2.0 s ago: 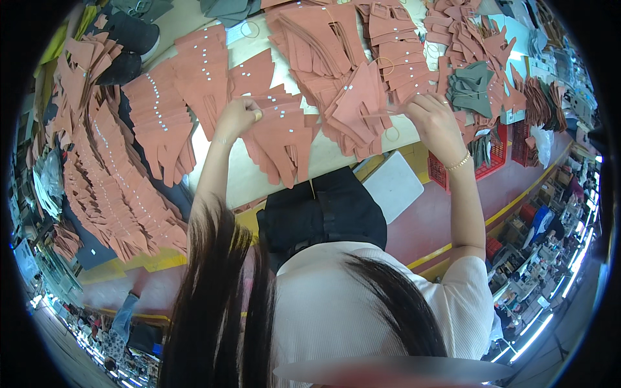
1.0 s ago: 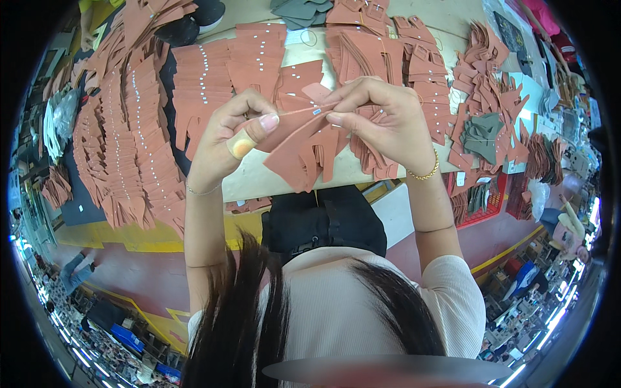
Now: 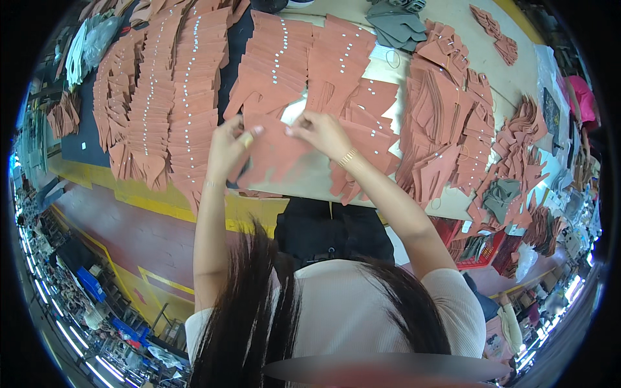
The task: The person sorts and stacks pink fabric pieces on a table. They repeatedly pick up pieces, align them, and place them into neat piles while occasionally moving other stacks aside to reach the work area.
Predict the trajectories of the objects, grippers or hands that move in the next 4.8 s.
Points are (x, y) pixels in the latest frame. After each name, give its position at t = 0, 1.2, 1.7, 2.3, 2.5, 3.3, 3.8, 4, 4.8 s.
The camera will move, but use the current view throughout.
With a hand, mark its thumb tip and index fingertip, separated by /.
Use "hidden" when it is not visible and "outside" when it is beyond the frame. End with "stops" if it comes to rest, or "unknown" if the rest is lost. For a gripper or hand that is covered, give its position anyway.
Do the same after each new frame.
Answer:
pink forked fabric piece: (272, 147) (256, 99) stops
left hand: (260, 129)/(257, 127) (304, 111)/(304, 100) (345, 126)/(347, 116) (347, 130)/(347, 120) (348, 130)/(348, 122) (351, 137)/(352, 133) (358, 136)/(360, 129) (355, 129)/(352, 123) (362, 135)/(363, 126)
right hand: (291, 132)/(298, 129) (353, 166)/(358, 163) (438, 170)/(439, 159) (444, 162)/(440, 153) (445, 164)/(443, 154) (442, 163)/(442, 157) stops

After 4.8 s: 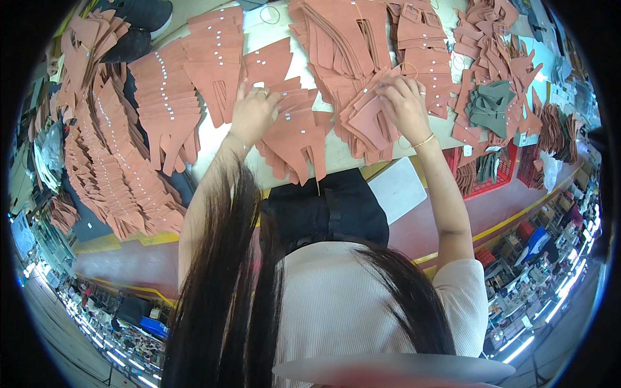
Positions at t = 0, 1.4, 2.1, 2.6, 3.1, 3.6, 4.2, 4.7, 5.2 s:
pink forked fabric piece: (369, 113) (370, 112) (368, 114) (373, 114) (379, 116) (376, 115) (380, 112) (417, 71) (279, 234)
pink forked fabric piece: hidden hidden hidden hidden hidden hidden (282, 135) (286, 133) (235, 132)
left hand: (278, 109)/(274, 99) (253, 130)/(237, 128) (283, 146)/(276, 137) (282, 149)/(270, 148) (279, 155)/(274, 155) (264, 146)/(251, 140) (257, 134)/(250, 133) (269, 141)/(263, 141) (203, 147)/(198, 135)
right hand: (385, 97)/(382, 92) (389, 97)/(384, 93) (385, 98)/(382, 94) (392, 101)/(388, 97) (397, 102)/(393, 98) (391, 95)/(381, 79) (400, 96)/(398, 93) (451, 89)/(450, 88) (322, 212)/(335, 193)

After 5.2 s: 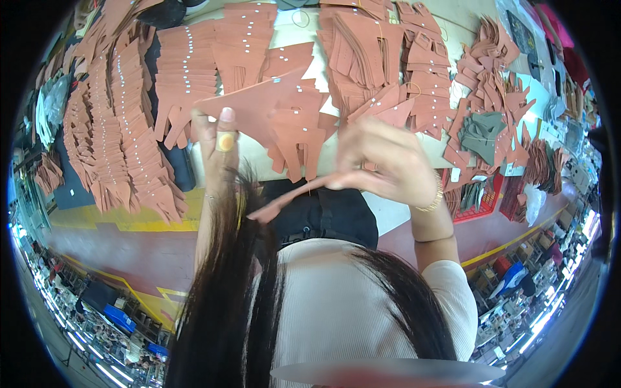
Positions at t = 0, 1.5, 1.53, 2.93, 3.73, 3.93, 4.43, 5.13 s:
pink forked fabric piece: (293, 196) (182, 117) stops
pink forked fabric piece: (260, 105) (185, 99) (186, 98) hidden hidden hidden hidden hidden
pink forked fabric piece: hidden hidden hidden (370, 114) (383, 105) (367, 86) (275, 131) (279, 129)
pink forked fabric piece: hidden hidden hidden (295, 101) (294, 123) (284, 126) (294, 151) (293, 152)
left hand: (228, 109)/(222, 101) (174, 112)/(167, 118) (174, 108)/(165, 115) (276, 88)/(276, 83) (263, 117)/(262, 111) (268, 112)/(267, 110) (250, 119)/(263, 121) (270, 123)/(268, 117)
right hand: (336, 182)/(351, 165) (204, 108)/(210, 101) (204, 105)/(209, 98) (392, 109)/(383, 98) (411, 102)/(410, 98) (409, 121)/(407, 116) (288, 122)/(288, 118) (294, 113)/(296, 111)

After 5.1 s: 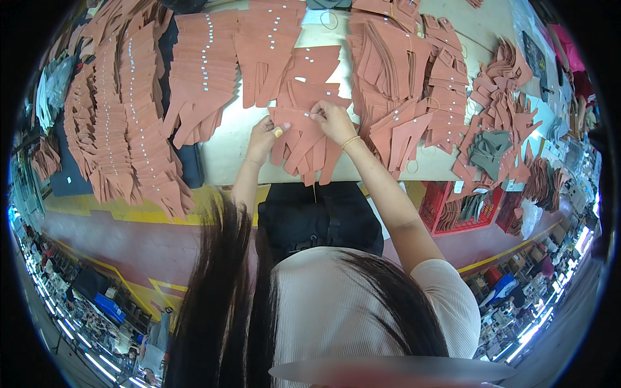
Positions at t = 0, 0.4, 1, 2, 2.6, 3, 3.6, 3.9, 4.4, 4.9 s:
pink forked fabric piece: (296, 131) (300, 134) (207, 119) (196, 110) stops
pink forked fabric piece: (309, 155) (311, 157) (221, 132) hidden hidden hidden hidden hidden hidden hidden
pink forked fabric piece: hidden hidden hidden (382, 127) (383, 129) (387, 129) (432, 87) (366, 163) (299, 143) (303, 146)
pink forked fabric piece: hidden hidden hidden hidden (305, 125) (301, 124) (309, 98) (301, 124) stops
left hand: (288, 124)/(285, 117) (287, 134)/(285, 125) (197, 113)/(188, 112) (249, 121)/(241, 103) (280, 133)/(277, 116) (276, 124)/(263, 111) (294, 95)/(280, 81) (274, 120)/(264, 114) (285, 145)/(273, 142) (289, 149)/(279, 128)
right hand: (313, 115)/(315, 114) (311, 120)/(312, 112) (224, 107)/(229, 104) (390, 107)/(387, 97) (407, 123)/(400, 113) (416, 122)/(407, 116) (473, 117)/(467, 103) (404, 163)/(393, 153) (320, 133)/(323, 130) (323, 144)/(327, 141)

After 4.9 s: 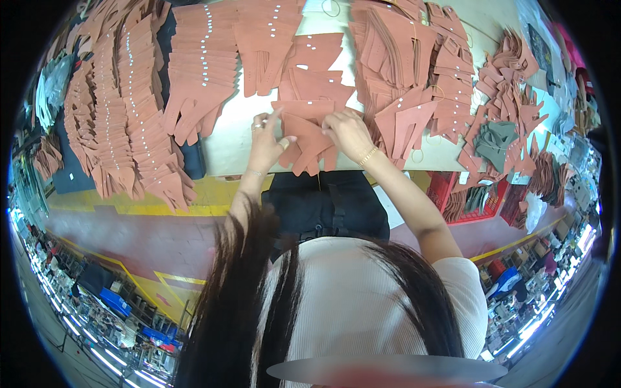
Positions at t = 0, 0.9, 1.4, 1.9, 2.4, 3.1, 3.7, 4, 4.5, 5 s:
pink forked fabric piece: (306, 135) (201, 108) (198, 105) (198, 105) (198, 105) (198, 105) (198, 105) (198, 105) (198, 105) hidden
pink forked fabric piece: (303, 109) (201, 92) hidden hidden hidden hidden hidden hidden hidden hidden
pink forked fabric piece: hidden hidden hidden (393, 121) (401, 111) (399, 119) (308, 98) (306, 99) (347, 64) (199, 123)
pink forked fabric piece: hidden hidden hidden hidden (301, 116) (319, 92) (309, 77) (306, 77) (335, 75) (196, 104)
left hand: (292, 137)/(281, 117) (185, 97)/(179, 95) (185, 96)/(171, 85) (268, 127)/(265, 121) (275, 108)/(261, 97) (302, 83)/(303, 79) (285, 80)/(295, 78) (278, 74)/(298, 78) (294, 104)/(278, 72) (192, 121)/(190, 123)
right hand: (326, 133)/(331, 129) (220, 92)/(224, 89) (227, 92)/(233, 82) (410, 110)/(403, 99) (420, 113)/(421, 110) (435, 134)/(435, 130) (325, 85)/(327, 76) (331, 85)/(333, 80) (377, 95)/(373, 88) (214, 106)/(221, 103)

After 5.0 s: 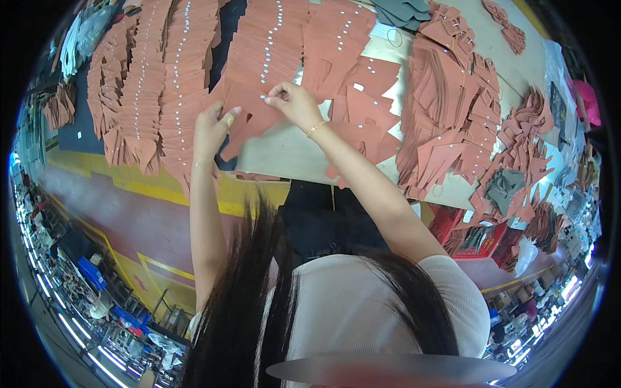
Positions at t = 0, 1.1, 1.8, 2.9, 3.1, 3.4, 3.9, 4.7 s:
pink forked fabric piece: hidden (430, 152) (428, 153) (386, 174) (366, 175) (361, 170) (342, 162) (245, 107)
pink forked fabric piece: hidden (357, 118) (356, 116) (381, 138) (367, 152) (359, 149) (333, 142) (248, 91)
left hand: (239, 109)/(235, 111) (302, 134)/(299, 127) (337, 103)/(329, 93) (367, 128)/(363, 113) (356, 142)/(356, 128) (340, 146)/(345, 135) (323, 157)/(329, 144) (235, 92)/(227, 87)
right hand: (266, 101)/(273, 100) (466, 141)/(468, 135) (444, 144)/(441, 138) (411, 178)/(417, 174) (395, 174)/(403, 173) (392, 171)/(397, 170) (366, 156)/(372, 153) (263, 100)/(270, 100)

